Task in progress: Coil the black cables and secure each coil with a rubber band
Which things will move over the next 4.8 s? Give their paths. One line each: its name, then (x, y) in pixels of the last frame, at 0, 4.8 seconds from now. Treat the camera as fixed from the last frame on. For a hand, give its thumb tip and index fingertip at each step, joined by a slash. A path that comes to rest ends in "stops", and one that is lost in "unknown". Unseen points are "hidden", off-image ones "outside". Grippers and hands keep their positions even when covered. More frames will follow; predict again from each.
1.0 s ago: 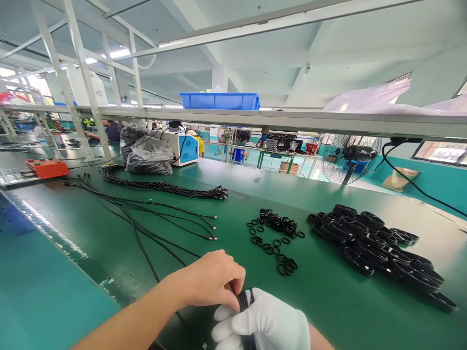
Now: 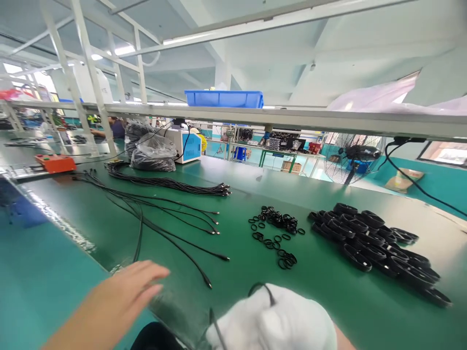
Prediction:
right hand: (261, 328)/outside (245, 281)/(230, 273)

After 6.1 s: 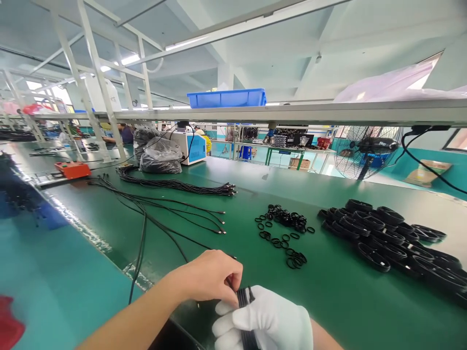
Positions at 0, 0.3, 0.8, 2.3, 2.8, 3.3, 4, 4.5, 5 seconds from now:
black cable: (246, 313) (252, 305) (265, 300) (280, 313) (257, 303) (254, 287) (255, 288) (262, 291) (277, 274)
black rubber band: (265, 235) (265, 235) (265, 235) (265, 235) (265, 235) (265, 235) (265, 235) (265, 235) (276, 240)
left hand: (234, 300)/(233, 292) (232, 266)/(243, 276) (256, 284)/(251, 280) (270, 306)/(283, 295) (247, 284)/(269, 290) (242, 276)/(259, 280) (244, 276)/(245, 275) (245, 280)/(257, 288) (276, 236)/(273, 235)
right hand: (234, 317)/(221, 311) (239, 291)/(226, 304) (263, 307)/(242, 319) unknown

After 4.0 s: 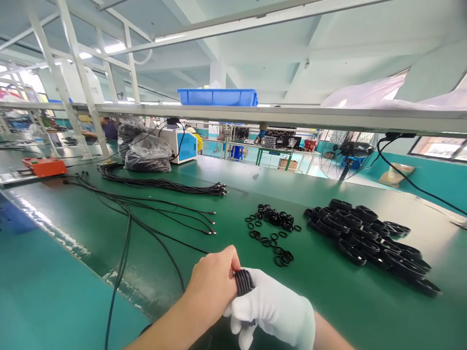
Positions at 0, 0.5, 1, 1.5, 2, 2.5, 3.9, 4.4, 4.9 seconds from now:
black cable: (244, 288) (252, 291) (266, 273) (268, 277) (260, 278) (284, 262) (254, 274) (261, 261) (269, 276)
black rubber band: (255, 234) (255, 234) (265, 238) (259, 252) (267, 246) stops
left hand: (234, 277)/(236, 275) (235, 280)/(247, 288) (266, 235)/(263, 234) (249, 252)/(253, 255) (248, 266)/(259, 262) (248, 251)/(252, 253) (249, 291)/(262, 266) unknown
right hand: (233, 318)/(219, 303) (242, 329)/(242, 314) (256, 289)/(247, 273) (256, 276)/(249, 269) (246, 295)/(240, 288) (271, 249)/(271, 251) (242, 295)/(246, 246) (246, 288)/(248, 266) (268, 312)/(254, 270)

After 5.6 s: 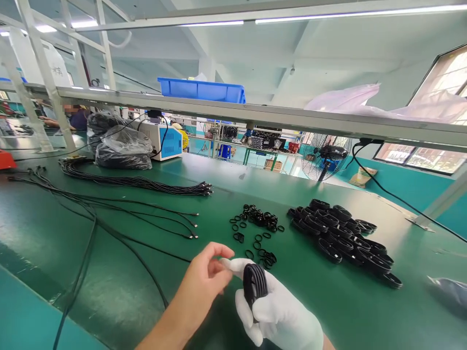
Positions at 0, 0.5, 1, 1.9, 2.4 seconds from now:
black cable: (255, 285) (238, 271) (234, 281) (231, 284) (236, 277)
left hand: (233, 272)/(236, 258) (237, 257)/(236, 252) (239, 281)/(231, 286) (218, 271)/(230, 273) (225, 278)/(228, 283)
right hand: (254, 310)/(231, 266) (232, 284)/(227, 266) (226, 307)/(228, 284) (227, 315)/(220, 279) (233, 296)/(228, 276)

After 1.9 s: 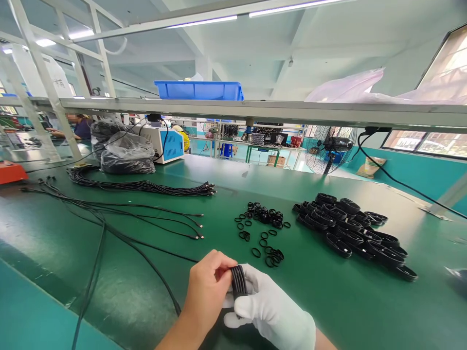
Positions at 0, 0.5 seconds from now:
left hand: (225, 271)/(237, 272) (232, 278)/(235, 282)
right hand: (235, 315)/(227, 279) (240, 295)/(234, 276)

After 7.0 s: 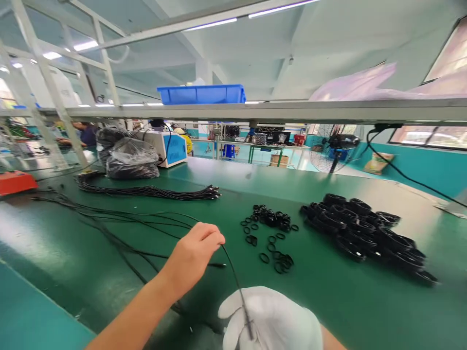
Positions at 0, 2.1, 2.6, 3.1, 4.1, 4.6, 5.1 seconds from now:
black cable: (226, 253) (260, 263) (299, 263) (271, 304) (271, 305) (275, 270) (262, 321)
left hand: (215, 244)/(226, 248) (249, 228)/(246, 237) unknown
right hand: (246, 294)/(223, 311) (276, 297)/(243, 296) (303, 235)/(293, 235) (280, 316)/(240, 302) (276, 311)/(246, 310) (281, 257)/(271, 254) (262, 324)/(243, 325)

